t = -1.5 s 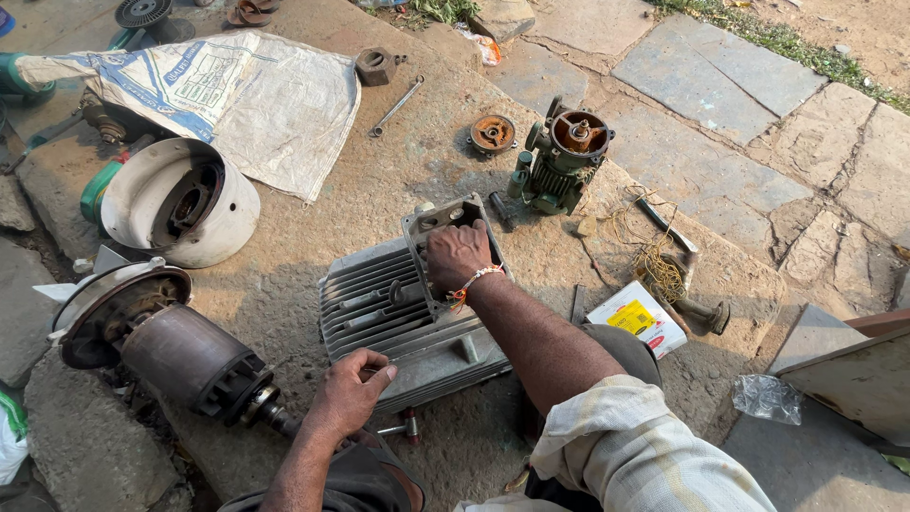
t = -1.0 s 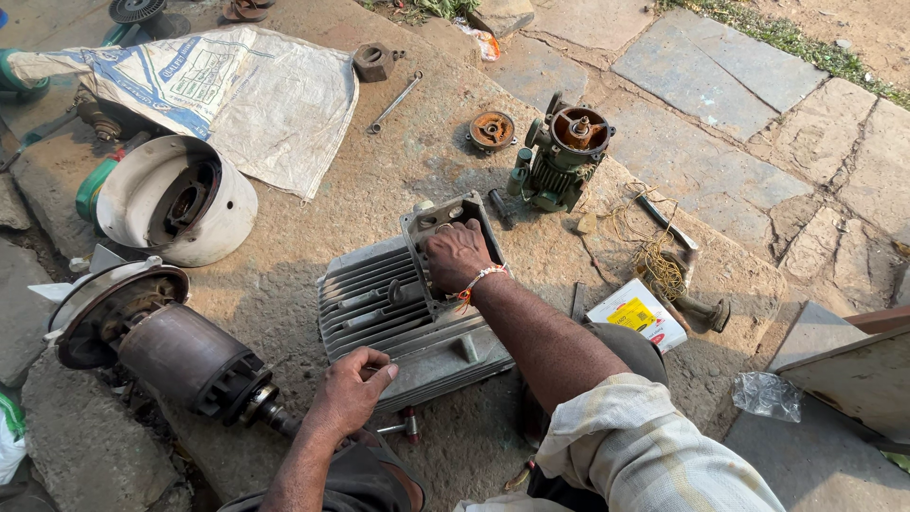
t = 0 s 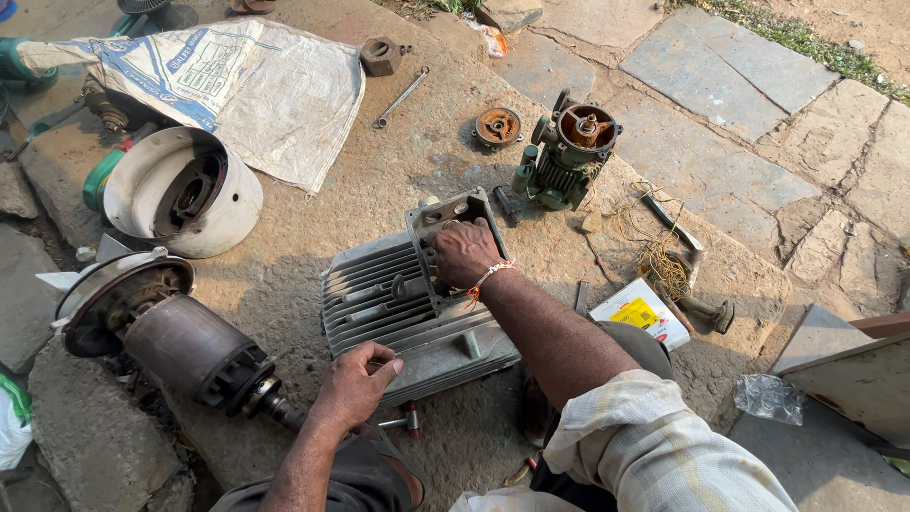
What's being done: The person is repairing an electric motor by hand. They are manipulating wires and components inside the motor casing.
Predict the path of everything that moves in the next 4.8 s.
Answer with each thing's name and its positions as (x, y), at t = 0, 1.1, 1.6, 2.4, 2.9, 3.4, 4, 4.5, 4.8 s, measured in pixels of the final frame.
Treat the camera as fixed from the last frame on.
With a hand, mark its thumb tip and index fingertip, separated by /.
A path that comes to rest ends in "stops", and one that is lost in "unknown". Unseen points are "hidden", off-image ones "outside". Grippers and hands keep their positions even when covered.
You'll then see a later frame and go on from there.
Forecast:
left hand: (398, 364)/(393, 360) (402, 364)/(397, 359) (403, 364)/(398, 360) (402, 362)/(396, 358) (397, 322)/(389, 310) (431, 275)/(411, 246) (432, 271)/(429, 254) stops
right hand: (443, 268)/(440, 255) (437, 260)/(440, 261) (433, 264)/(436, 257) (443, 263)/(438, 255) (431, 264)/(433, 261) (424, 274)/(429, 257) (421, 276)/(425, 259) (423, 274)/(429, 265) (418, 278)/(421, 267)

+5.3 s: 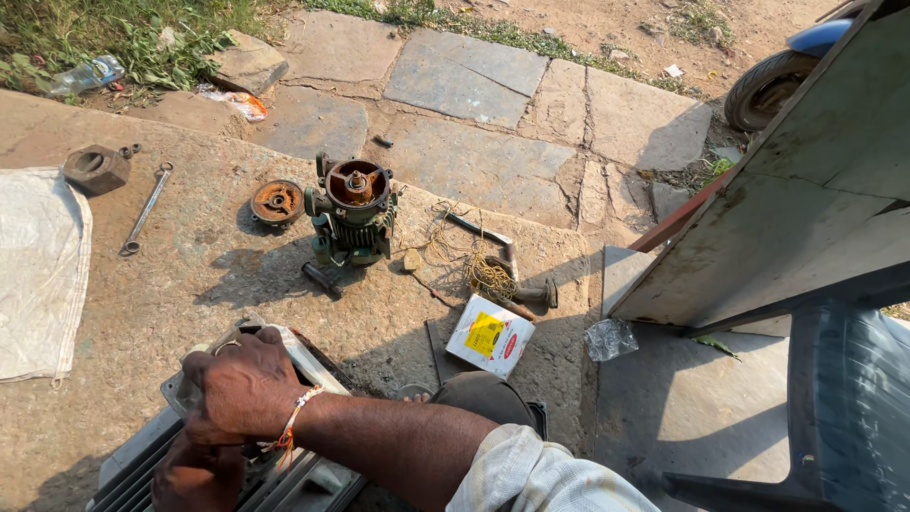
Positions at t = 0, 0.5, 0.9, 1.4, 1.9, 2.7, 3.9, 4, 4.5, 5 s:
bundle of red and black motor wires with terminals: hidden hidden hidden hidden hidden (269, 421) (274, 410) (278, 413) (272, 407) (281, 405)
left hand: (246, 420)/(222, 410) (246, 411)/(232, 417) (257, 415)/(244, 418) (257, 419)/(248, 407) (262, 420)/(247, 417) (253, 402)/(244, 421) (267, 416)/(256, 417) (260, 419)/(253, 417) (247, 407)/(242, 399) (248, 437)/(235, 438)
right hand: (191, 412)/(199, 382) (199, 373)/(212, 363) (190, 387)/(205, 365) (193, 378)/(205, 360) (191, 372)/(199, 357) (194, 360)/(202, 352) (205, 349)/(204, 338) (209, 345)/(204, 340) (209, 323)/(207, 323) (216, 327)/(213, 325)

